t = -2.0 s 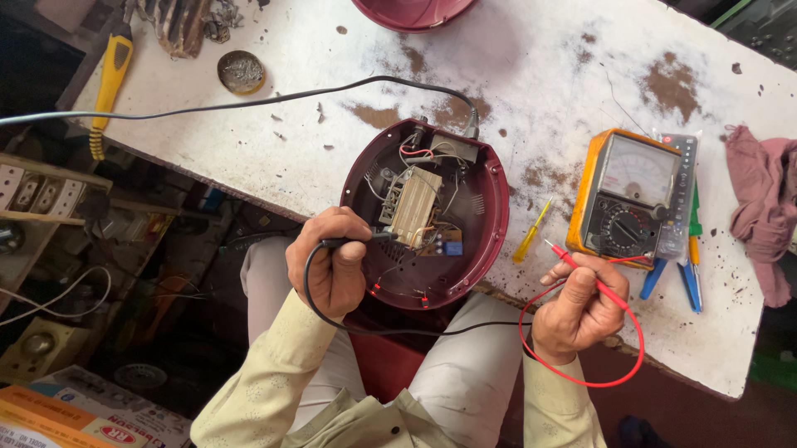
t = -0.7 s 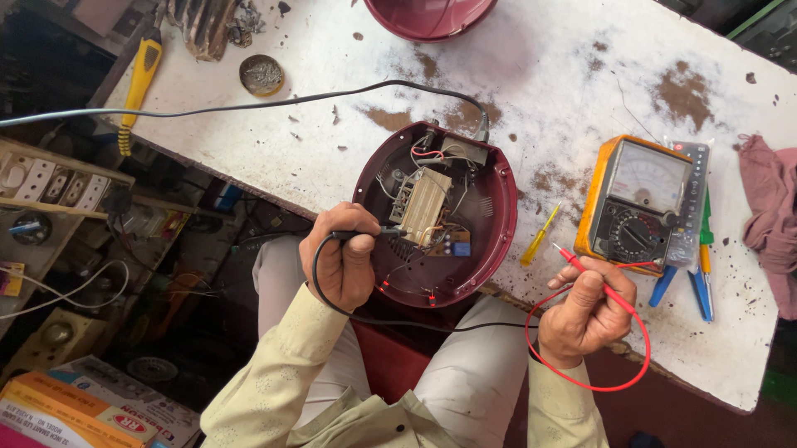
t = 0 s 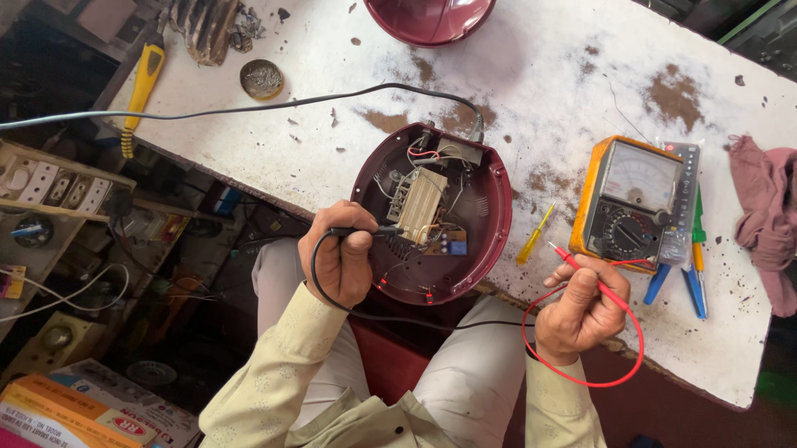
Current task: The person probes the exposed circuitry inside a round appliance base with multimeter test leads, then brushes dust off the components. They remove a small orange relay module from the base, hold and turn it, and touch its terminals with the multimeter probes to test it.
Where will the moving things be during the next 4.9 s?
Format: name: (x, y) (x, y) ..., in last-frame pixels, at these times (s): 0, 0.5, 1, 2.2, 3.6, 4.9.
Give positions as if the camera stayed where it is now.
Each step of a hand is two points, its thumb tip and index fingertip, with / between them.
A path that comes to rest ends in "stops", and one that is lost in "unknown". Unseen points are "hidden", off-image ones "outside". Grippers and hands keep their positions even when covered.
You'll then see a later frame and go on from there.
black multimeter probe: (366, 230) (353, 244) (374, 323) (464, 293) (364, 229) (365, 216)
red multimeter probe: (585, 273) (590, 273) (587, 272) (587, 273) (583, 273) (480, 233)
left hand: (365, 232)/(364, 220) (343, 244)/(351, 238) (380, 328)/(371, 316) (490, 320)/(476, 279) (341, 229)/(359, 219) (346, 207)/(364, 204)
right hand: (589, 273)/(584, 261) (591, 273)/(587, 261) (589, 273)/(584, 261) (594, 274)/(585, 261) (588, 273)/(581, 261) (474, 228)/(476, 226)

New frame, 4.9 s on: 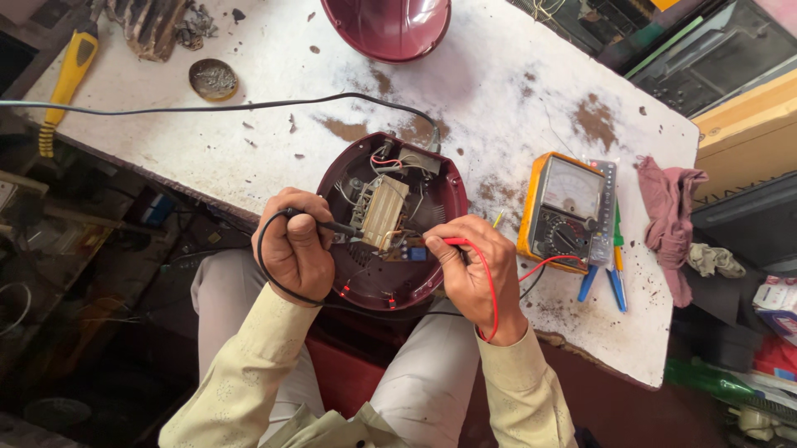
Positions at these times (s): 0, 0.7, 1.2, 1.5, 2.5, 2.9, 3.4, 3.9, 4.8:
black multimeter probe: (324, 224) (307, 226) (308, 227) (308, 226) (327, 226) (328, 225) (324, 222) (311, 225) (335, 221)
red multimeter probe: (436, 240) (426, 241) (427, 242) (429, 241) (438, 257) (426, 259) (417, 256) (408, 258) (426, 249)
left hand: (305, 214)/(323, 211) (285, 219)/(295, 211) (287, 220)/(297, 217) (285, 218)/(299, 216) (307, 217)/(324, 214) (308, 213)/(325, 212) (304, 212)/(322, 209) (289, 216)/(303, 215) (316, 208)/(332, 209)
right hand: (430, 235)/(432, 234) (415, 240)/(418, 240) (416, 240)/(418, 238) (422, 240)/(423, 238) (437, 257)/(442, 249) (418, 260)/(422, 251) (407, 258)/(414, 249) (398, 262)/(408, 253) (414, 246)/(421, 240)

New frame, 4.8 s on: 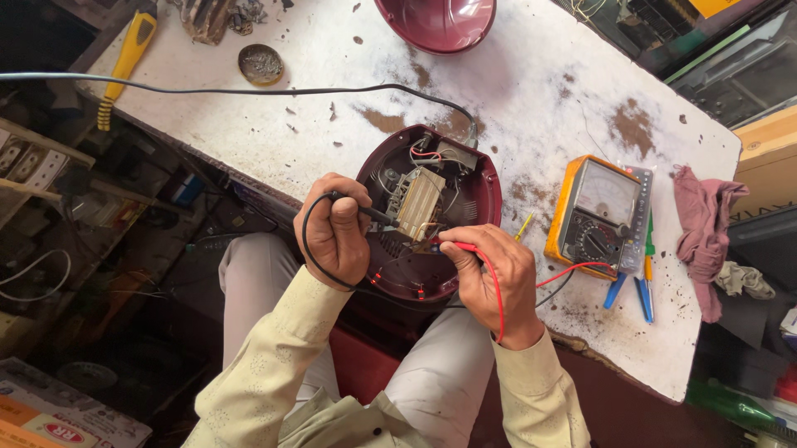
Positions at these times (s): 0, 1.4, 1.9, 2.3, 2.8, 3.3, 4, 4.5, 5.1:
black multimeter probe: (366, 210) (363, 210) (362, 209) (361, 211) (333, 211) (337, 213) (356, 211) stops
red multimeter probe: (453, 244) (450, 239) (451, 237) (452, 237) (444, 238) (434, 239) (448, 238) stops
left hand: (349, 196)/(363, 198) (346, 197)/(360, 197) (345, 196)/(359, 198) (344, 196)/(358, 197) (326, 190)/(343, 202) (316, 203)/(324, 202) (333, 201)/(349, 197) (335, 195)/(354, 197) (339, 195)/(355, 197)
right hand: (441, 241)/(448, 235) (446, 234)/(452, 232) (446, 232)/(452, 231) (445, 232)/(451, 231) (436, 235)/(440, 235) (425, 236)/(432, 238) (440, 233)/(447, 234) stops

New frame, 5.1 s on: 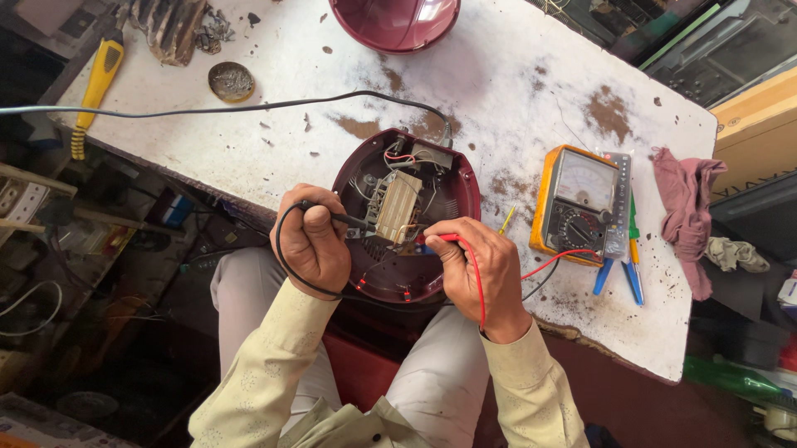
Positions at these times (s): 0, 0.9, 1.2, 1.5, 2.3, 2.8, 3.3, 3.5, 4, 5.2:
left hand: (320, 204)/(338, 205) (319, 203)/(340, 205) (321, 204)/(339, 204) (321, 204)/(339, 204) (303, 213)/(314, 213) (304, 213)/(313, 210) (304, 202)/(317, 204) (316, 206)/(330, 204) stops

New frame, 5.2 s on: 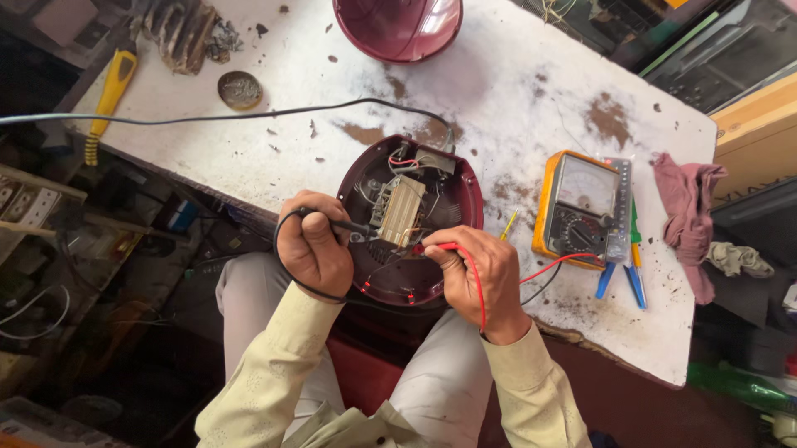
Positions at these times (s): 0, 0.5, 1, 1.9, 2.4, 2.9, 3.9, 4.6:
black multimeter probe: hidden (400, 312) (434, 339) (441, 370) (434, 377) (430, 377) hidden hidden
red multimeter probe: (436, 248) (432, 247) (443, 243) (512, 268) (511, 264) (502, 272) (489, 292) (495, 299)
left hand: (317, 214)/(333, 209) (403, 365)/(406, 334) (455, 374)/(450, 350) (456, 406)/(453, 383) (444, 417)/(444, 390) (448, 412)/(441, 388) (420, 397)/(424, 386) (459, 368)/(446, 358)
right hand: (424, 245)/(432, 243) (422, 247)/(430, 244) (434, 242)/(437, 235) (534, 263)/(520, 261) (533, 261)/(516, 258) (520, 266)/(504, 266) (498, 298)/(493, 290) (487, 330)/(490, 319)

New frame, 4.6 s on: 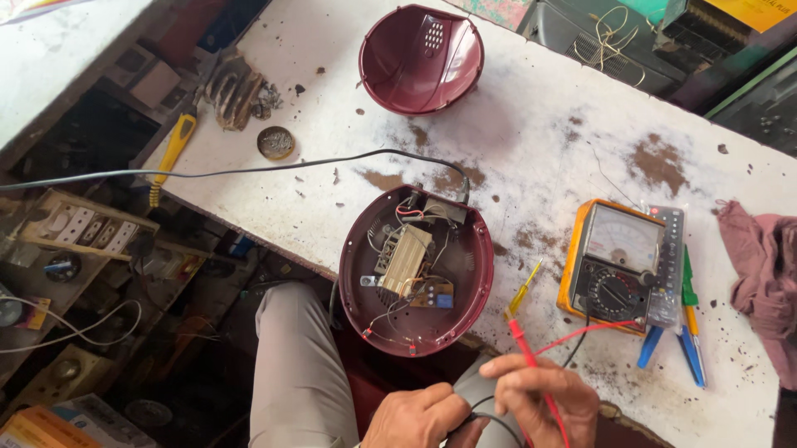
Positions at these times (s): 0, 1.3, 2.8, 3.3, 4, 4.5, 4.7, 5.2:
red multimeter probe: (526, 352) (631, 434) hidden (512, 411) stops
round maroon appliance base with circuitry: (416, 270) (422, 264) (434, 253) (427, 254) (425, 259) (423, 259) (418, 259) (396, 248)
left hand: (478, 426)/(465, 413) (363, 236)/(360, 237) (379, 246)/(375, 239) (374, 253)/(371, 243) (367, 262)/(364, 252) (366, 266)/(365, 257) (354, 264)/(350, 252) (331, 260)/(328, 257)
right hand: (512, 387)/(515, 376) outside/(599, 431) (365, 340)/(429, 246) (618, 307)/(628, 304) (536, 303)/(546, 300) (519, 298)/(542, 293) (514, 296)/(534, 290) (759, 320)/(755, 293)

